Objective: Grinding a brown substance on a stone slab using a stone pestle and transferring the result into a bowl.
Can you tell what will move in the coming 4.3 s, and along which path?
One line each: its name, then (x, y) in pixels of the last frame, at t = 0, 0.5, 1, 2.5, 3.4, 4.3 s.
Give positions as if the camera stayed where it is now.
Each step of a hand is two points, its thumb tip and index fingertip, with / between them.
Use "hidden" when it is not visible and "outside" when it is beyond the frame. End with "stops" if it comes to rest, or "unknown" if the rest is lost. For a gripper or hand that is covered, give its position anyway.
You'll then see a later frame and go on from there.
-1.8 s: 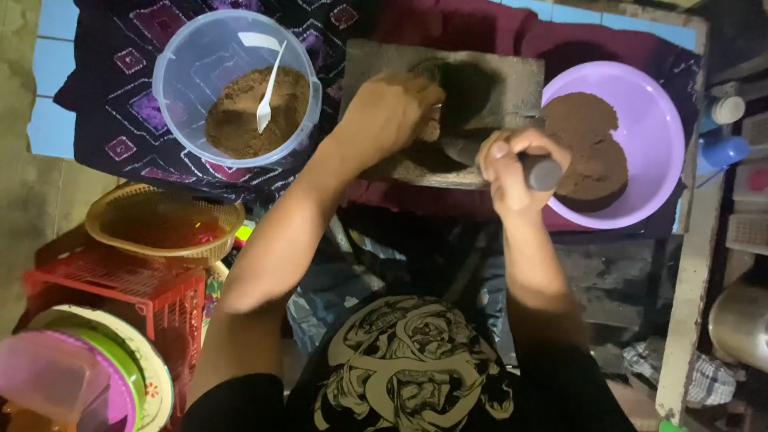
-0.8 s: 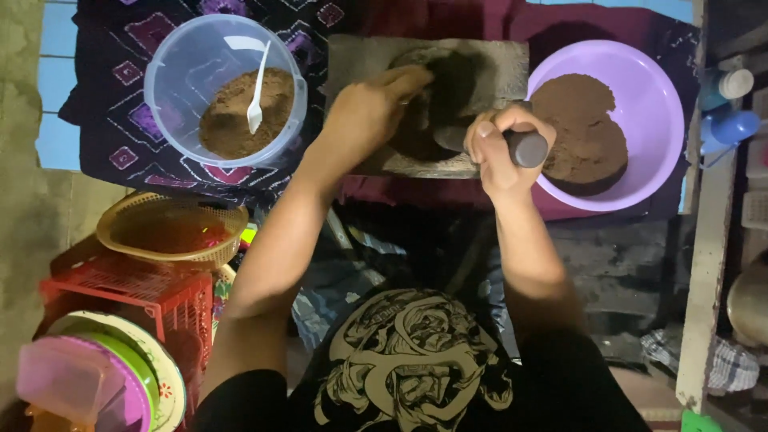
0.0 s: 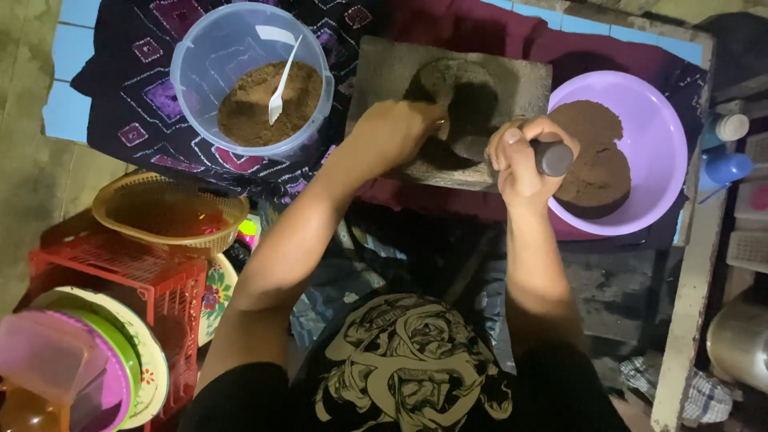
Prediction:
long dark stone pestle: (500, 152) (501, 151) (499, 152) (516, 147) (507, 139) (505, 124)
small metal spoon: (440, 121) (445, 114) (441, 101) (423, 99) (416, 99) (415, 101)
left hand: (433, 124)/(434, 125) (425, 121)/(435, 123) (419, 107)/(419, 114) (417, 103)/(422, 106) (414, 92)/(425, 91) (414, 99)/(424, 91)
right hand: (507, 129)/(519, 156) (510, 128)/(522, 157) (509, 128)/(523, 157) (561, 124)/(574, 134) (535, 109)/(540, 129) (552, 103)/(560, 119)

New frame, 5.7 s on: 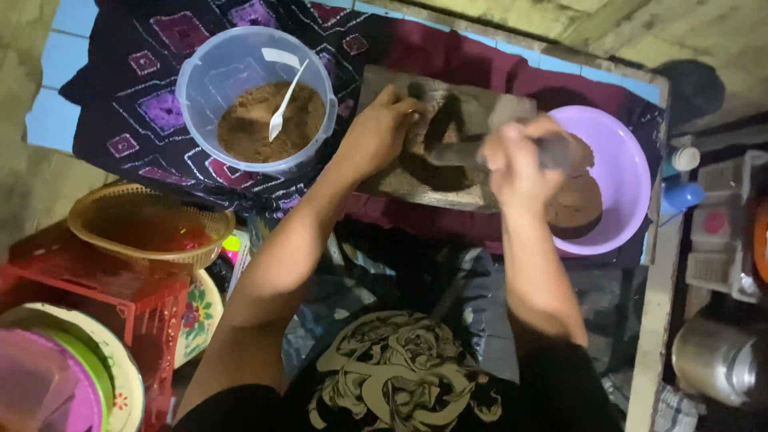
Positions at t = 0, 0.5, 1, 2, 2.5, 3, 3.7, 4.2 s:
long dark stone pestle: (490, 154) (503, 135) (499, 128) (496, 134) (496, 132) (486, 138) (505, 132) (510, 126)
small metal spoon: (415, 116) (416, 118) (442, 127) (432, 116) (434, 117) (437, 121) (441, 126) (432, 135)
left hand: (416, 115)/(424, 116) (414, 116)/(424, 115) (441, 128)/(435, 128) (416, 111)/(420, 114) (431, 113)/(428, 117) (428, 140)/(427, 140) (435, 125)/(433, 129) (413, 137)/(419, 139)
right hand: (510, 130)/(523, 134) (520, 89)/(527, 109) (511, 78)/(524, 102) (504, 88)/(513, 110) (505, 83)/(519, 108) (503, 127)/(506, 157) (510, 91)/(511, 130) (508, 88)/(510, 130)

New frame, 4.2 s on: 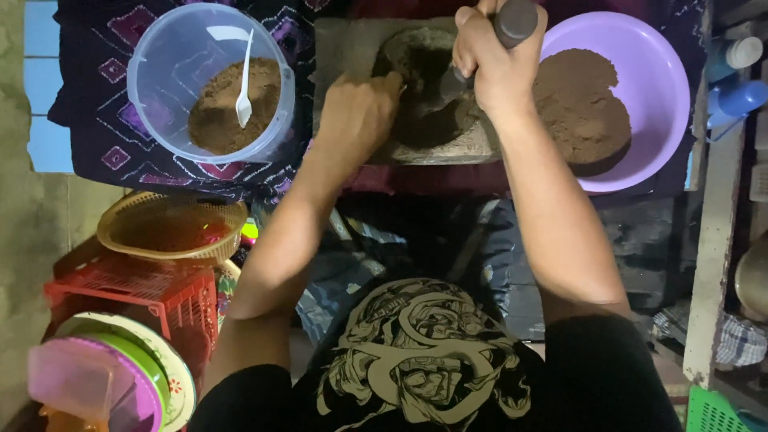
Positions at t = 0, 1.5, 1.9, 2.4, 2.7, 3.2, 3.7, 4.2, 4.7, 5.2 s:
long dark stone pestle: (475, 60) (465, 113) (459, 116) (457, 94) (479, 124) (465, 98) (460, 121) (448, 109) (456, 102) (449, 91)
small metal spoon: (402, 88) (376, 80) (368, 79) (367, 77) (371, 76) (370, 76) (368, 77) (366, 78) (359, 81) (363, 75)
left hand: (381, 95)/(389, 95) (375, 79)/(390, 66) (367, 80)/(393, 49) (368, 79)/(389, 54) (373, 77)/(390, 60) (360, 88)/(390, 52) (369, 81)/(389, 56) (375, 76)/(394, 46) stops
right hand: (463, 13)/(476, 65) (475, 81)/(487, 104) (461, 87)/(476, 118) (451, 74)/(466, 74) (498, 103)/(505, 126) (466, 65)/(483, 90) (485, 92)/(497, 122) (447, 83)/(471, 113) (456, 73)/(471, 100) (433, 63)/(445, 91)

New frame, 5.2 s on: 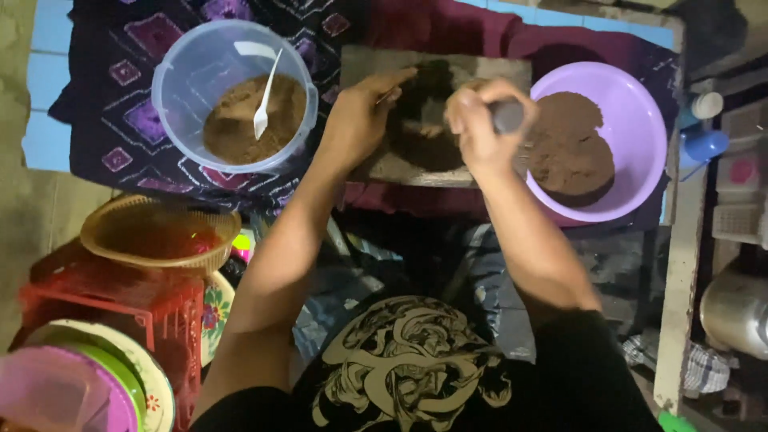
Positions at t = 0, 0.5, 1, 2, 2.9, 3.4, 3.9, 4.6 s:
long dark stone pestle: (474, 118) (494, 127) (510, 143) (486, 128) (491, 104) (495, 123) (491, 142) (461, 141)
small metal spoon: (386, 97) (390, 99) (392, 98) (389, 102) (394, 104) (402, 104) (402, 102) (391, 99)
left hand: (393, 97)/(414, 71) (393, 100)/(412, 75) (393, 97)/(411, 77) (400, 98)/(412, 79) (400, 101)/(411, 82) (397, 100)/(407, 89) (397, 100)/(408, 85) (397, 94)/(408, 77)
right hand: (462, 92)/(470, 118) (507, 101)/(519, 128) (532, 117)/(551, 121) (498, 108)/(514, 110) (497, 55)/(508, 79) (513, 92)/(512, 109) (511, 111)/(523, 124) (457, 114)/(462, 128)

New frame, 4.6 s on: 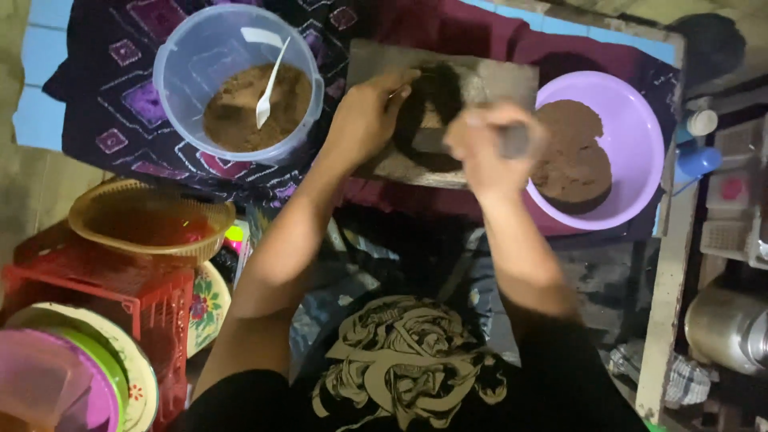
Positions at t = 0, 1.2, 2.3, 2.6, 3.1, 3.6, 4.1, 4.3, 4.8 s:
long dark stone pestle: (470, 140) (527, 132) (521, 155) (501, 150) (509, 111) (506, 95) (507, 162) (493, 142) (489, 139)
left hand: (406, 91)/(418, 75) (411, 95)/(418, 93) (405, 96)/(420, 80) (391, 88)/(415, 57) (389, 82)/(399, 93) (390, 78)/(395, 92) (401, 83)/(411, 85) (400, 82)/(409, 87) (402, 88)/(414, 88)
right hand: (468, 113)/(473, 127) (551, 104)/(545, 136) (561, 142)/(568, 153) (543, 124)/(545, 150) (536, 74)/(532, 103) (528, 52)/(533, 79) (551, 146)/(546, 168) (510, 105)/(520, 127) (508, 119)/(511, 142)

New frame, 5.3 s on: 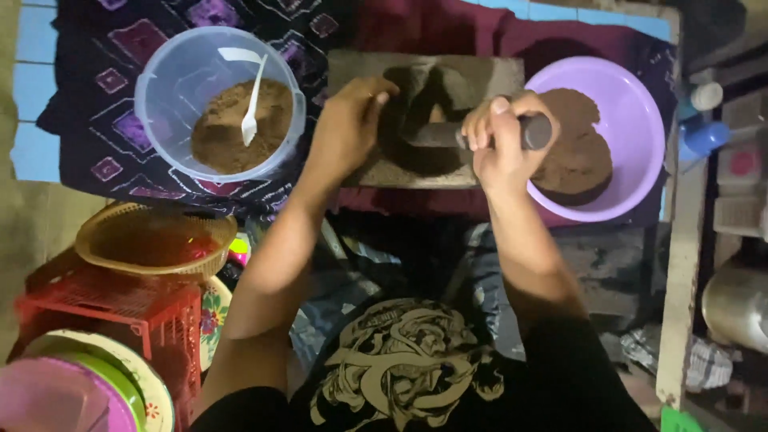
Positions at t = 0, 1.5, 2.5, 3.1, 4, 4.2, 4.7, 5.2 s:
long dark stone pestle: (472, 134) (481, 83) (454, 39) (463, 29) (358, 104) (352, 110) (382, 107) (352, 85)
small metal spoon: (384, 101) (386, 111) (401, 104) (493, 121) (405, 94) (424, 101) (474, 119) (463, 114)
left hand: (384, 96)/(395, 93) (383, 103)/(373, 102) (407, 85)/(384, 74) (498, 14)/(480, 8) (375, 61)/(349, 87) (373, 73)/(357, 104) (408, 70)/(394, 106) (370, 52)/(355, 78)
right hand: (497, 102)/(502, 128) outside/(517, 29) (464, 16)/(456, 13) (501, 125)/(500, 104) (399, 70)/(407, 35) (420, 73)/(424, 65) (480, 120)/(472, 114) (484, 120)/(474, 115)

